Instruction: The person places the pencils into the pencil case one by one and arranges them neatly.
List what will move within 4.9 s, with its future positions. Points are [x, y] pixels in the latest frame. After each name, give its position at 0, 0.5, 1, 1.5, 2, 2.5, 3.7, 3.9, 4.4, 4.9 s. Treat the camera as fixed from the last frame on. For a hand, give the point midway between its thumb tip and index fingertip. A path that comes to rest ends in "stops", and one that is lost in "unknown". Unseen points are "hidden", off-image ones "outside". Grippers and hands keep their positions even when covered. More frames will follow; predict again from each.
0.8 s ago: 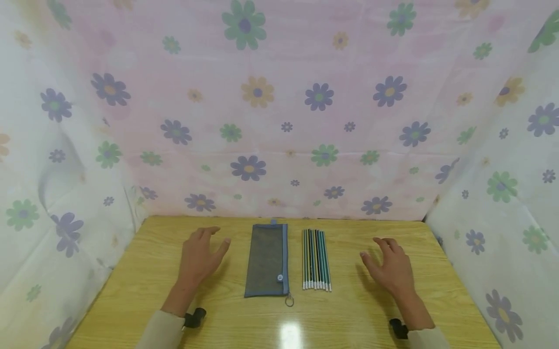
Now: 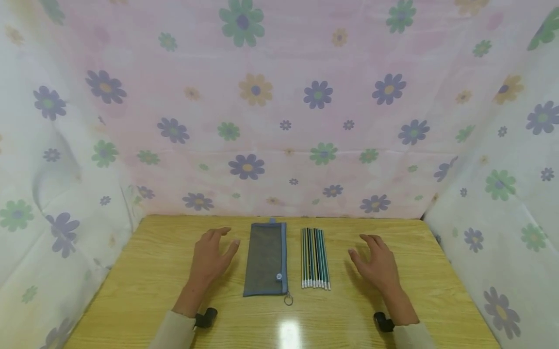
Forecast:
left hand: [229, 235] [232, 236] [240, 241] [252, 239] [261, 245] [269, 248] [280, 249] [280, 250] [276, 251] [277, 254]
right hand: [349, 243] [346, 245] [344, 248] [337, 251] [329, 254] [325, 255] stops

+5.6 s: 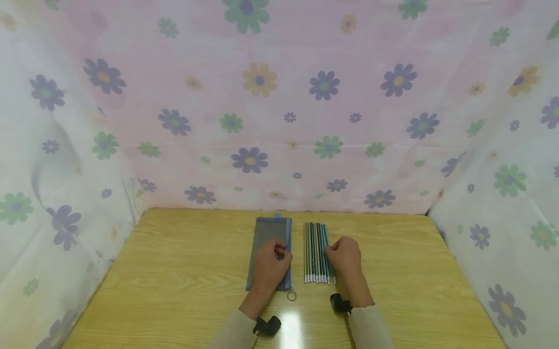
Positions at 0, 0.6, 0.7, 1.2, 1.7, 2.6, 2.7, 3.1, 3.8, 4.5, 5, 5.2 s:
teal striped pencil: [330, 253] [330, 253] [331, 253] [333, 253] [333, 252] [328, 250] [327, 250] [323, 250] [320, 251] [312, 252] [307, 251] [304, 252]
right hand: [325, 253] [327, 253] [327, 253] [326, 252] [328, 255] [320, 250] [319, 250] [317, 250] [313, 247] [306, 245] [301, 245] [299, 245]

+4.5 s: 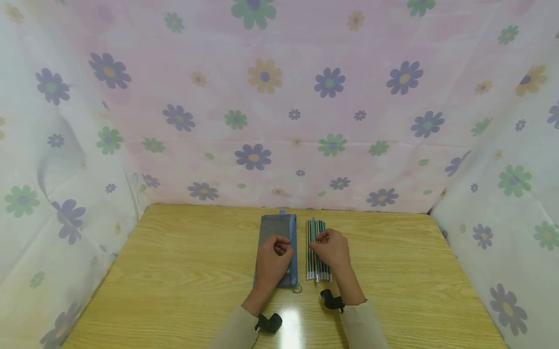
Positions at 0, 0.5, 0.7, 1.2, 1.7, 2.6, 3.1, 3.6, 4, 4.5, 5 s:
teal striped pencil: [314, 249] [309, 249] [306, 249] [301, 248] [297, 249] [293, 248] hidden hidden hidden hidden hidden
right hand: [309, 243] [303, 242] [301, 242] [295, 242] [292, 242] [287, 240] [287, 240] [290, 240] [298, 237] [308, 236] [319, 237]

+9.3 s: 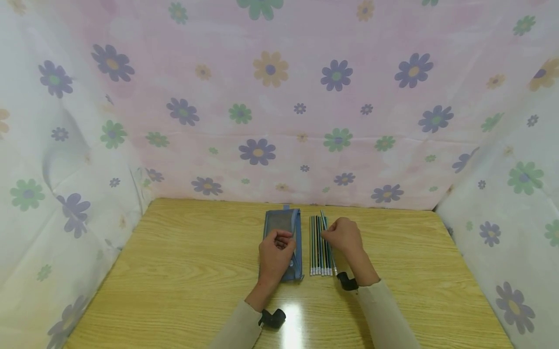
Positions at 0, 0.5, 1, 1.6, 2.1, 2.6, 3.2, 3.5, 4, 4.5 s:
teal striped pencil: [328, 242] [323, 242] [317, 243] [311, 244] [309, 242] [305, 244] [301, 244] stops
right hand: [322, 237] [315, 237] [310, 238] [304, 237] [301, 235] [300, 235] [297, 236] [295, 234] stops

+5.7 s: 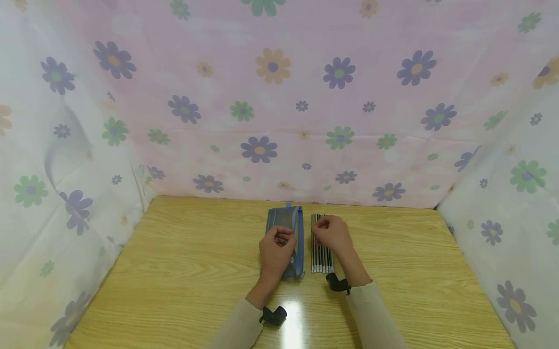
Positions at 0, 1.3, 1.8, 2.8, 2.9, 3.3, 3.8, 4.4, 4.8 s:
right hand: [308, 229] [324, 238] [324, 239] [324, 239] [324, 239] [324, 239] [325, 239] [321, 236] [317, 237]

